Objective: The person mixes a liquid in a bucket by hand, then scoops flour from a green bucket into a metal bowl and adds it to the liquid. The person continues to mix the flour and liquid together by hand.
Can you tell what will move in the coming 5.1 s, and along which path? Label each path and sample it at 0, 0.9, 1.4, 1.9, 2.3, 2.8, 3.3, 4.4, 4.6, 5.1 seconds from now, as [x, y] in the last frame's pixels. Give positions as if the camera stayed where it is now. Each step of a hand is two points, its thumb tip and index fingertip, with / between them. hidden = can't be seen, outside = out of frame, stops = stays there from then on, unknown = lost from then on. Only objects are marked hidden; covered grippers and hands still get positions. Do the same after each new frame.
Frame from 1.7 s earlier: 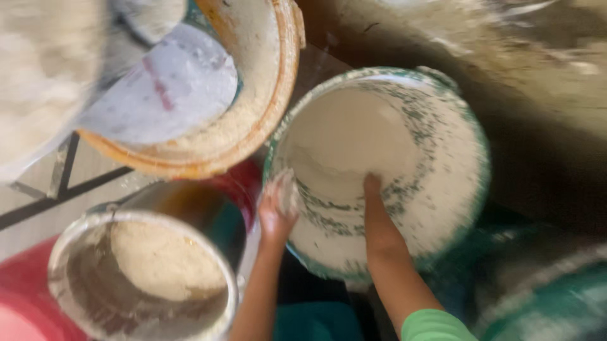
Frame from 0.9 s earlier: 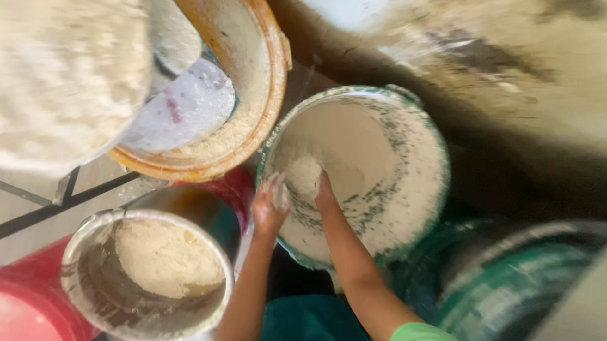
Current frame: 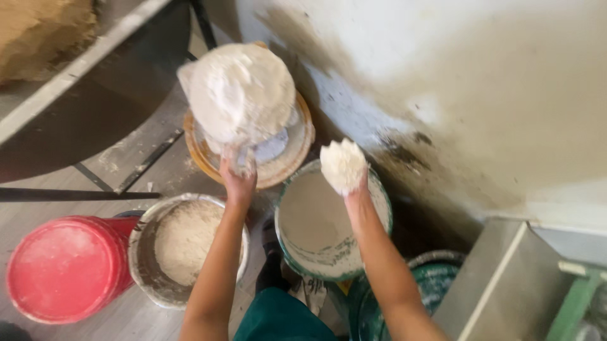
shallow flour-dusted metal bowl: [242, 94] [242, 94] [242, 94] [242, 94] [242, 94] [242, 94] [242, 94] [247, 103] [221, 132] [190, 231]
left hand: [251, 158]/[244, 143] [214, 73]/[205, 60] [222, 72]/[206, 59] [231, 98]/[206, 86] [333, 200]/[331, 182] [325, 205]/[323, 203] [339, 195]/[340, 190] [188, 103]/[193, 97] [150, 139]/[158, 129] [139, 249]/[141, 241]
right hand: [327, 160]/[328, 161] [235, 75]/[235, 52] [239, 81]/[239, 61] [269, 81]/[265, 69] [358, 189]/[355, 182] [382, 216]/[378, 218] [362, 199]/[365, 199] [291, 77]/[281, 68] [268, 115]/[256, 99] [223, 224]/[212, 194]

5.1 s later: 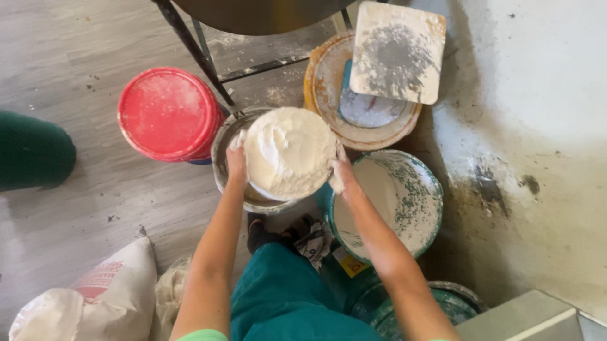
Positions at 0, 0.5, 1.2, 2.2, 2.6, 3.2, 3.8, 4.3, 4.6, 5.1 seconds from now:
shallow flour-dusted metal bowl: [288, 153] [295, 165] [287, 179] [288, 153] [297, 146] [300, 142] [301, 142] [302, 147] [332, 169] [389, 220]
left hand: [243, 142]/[244, 137] [297, 167]/[281, 142] [253, 161]/[262, 153] [243, 136]/[247, 136] [258, 142]/[260, 146] [260, 132]/[267, 138] [259, 128]/[274, 131] [260, 128]/[274, 133] [298, 145]/[298, 142] [370, 185]/[373, 180]
right hand: [328, 165]/[331, 136] [318, 162]/[324, 141] [325, 176]/[322, 176] [331, 144]/[328, 158] [340, 142]/[339, 141] [343, 143]/[343, 139] [339, 136]/[339, 135] [344, 149]/[339, 153] [374, 186]/[375, 178] [396, 241]/[404, 240]

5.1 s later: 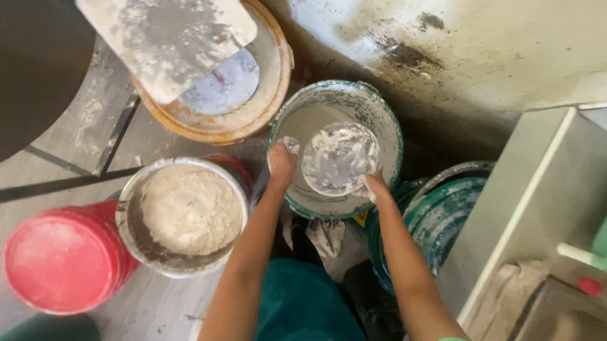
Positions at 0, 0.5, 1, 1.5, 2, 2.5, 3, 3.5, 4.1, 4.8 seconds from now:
shallow flour-dusted metal bowl: [340, 159] [339, 153] [310, 161] [340, 143] [340, 109] [194, 35] [133, 14] [146, 78] stops
left hand: [288, 154]/[288, 147] [296, 165]/[294, 162] [286, 172]/[287, 157] [242, 203]/[242, 191] [193, 234]/[192, 224] [185, 237]/[178, 225] [182, 244]/[177, 230] [190, 224]/[190, 220] [211, 209]/[210, 210] [187, 241]/[180, 237]
right hand: [359, 176]/[368, 164] [334, 168]/[352, 159] [329, 169]/[330, 170] [356, 163]/[356, 154] [361, 134]/[359, 119] [248, 63]/[246, 40] [196, 22]/[201, 12] [319, 141]/[319, 131] [332, 165]/[329, 165] [306, 186]/[310, 187]

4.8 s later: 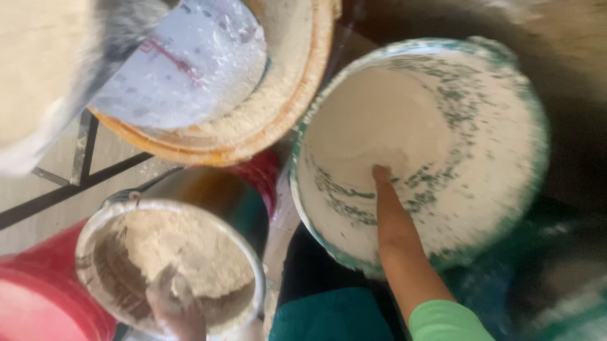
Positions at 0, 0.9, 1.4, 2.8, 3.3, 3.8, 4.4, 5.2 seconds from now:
shallow flour-dusted metal bowl: [33, 57] [33, 57] [33, 57] hidden hidden hidden [34, 23] [184, 265]
left hand: [181, 276]/[172, 268] [169, 322]/[156, 311] outside [200, 304]/[180, 290] [240, 293]/[216, 274] [218, 319]/[186, 305] outside outside
right hand: [368, 168]/[373, 169] [354, 165]/[353, 150] [332, 136]/[337, 144] [469, 168]/[464, 151] [449, 155]/[465, 141] [394, 132]/[416, 94] [160, 109]/[146, 88] [230, 271]/[227, 247]

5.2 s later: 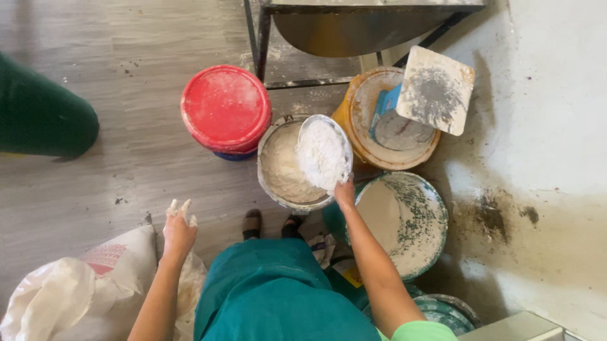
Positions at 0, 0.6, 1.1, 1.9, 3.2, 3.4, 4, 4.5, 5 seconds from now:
shallow flour-dusted metal bowl: [325, 153] [316, 157] [319, 146] [327, 145] [421, 218] [408, 233] [369, 230] [364, 202] [369, 205]
left hand: [194, 218]/[188, 199] [173, 232]/[168, 216] [226, 196]/[223, 183] [269, 167]/[266, 168] [304, 156]/[303, 150] [313, 153]/[313, 142] [375, 179]/[377, 168] stops
right hand: [337, 178]/[345, 169] [337, 178]/[348, 158] [343, 169]/[350, 148] [355, 163]/[353, 145] [400, 238]/[406, 232] [404, 249]/[408, 249] [374, 226]/[377, 236] [361, 207]/[375, 207] [378, 218]/[382, 210]

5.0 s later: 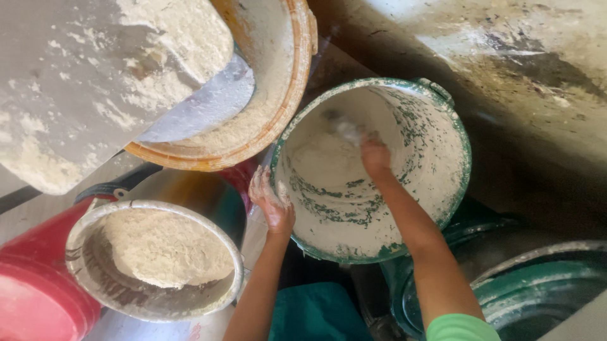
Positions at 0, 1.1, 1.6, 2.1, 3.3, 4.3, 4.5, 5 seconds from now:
shallow flour-dusted metal bowl: [345, 129] [329, 144] [324, 144] [339, 167] [378, 165] stops
left hand: [282, 183]/[267, 169] [283, 185]/[270, 170] [281, 185]/[268, 168] [289, 184]/[277, 165] [331, 214]/[310, 181] [423, 235]/[442, 204] [404, 232]/[428, 192] [416, 192]/[410, 145]
right hand: [367, 144]/[364, 125] [344, 154]/[346, 152] [349, 159]/[344, 155] [371, 183]/[372, 186] [404, 204]/[395, 184] [412, 201]/[406, 184] [410, 203]/[404, 183] [405, 208]/[398, 181]

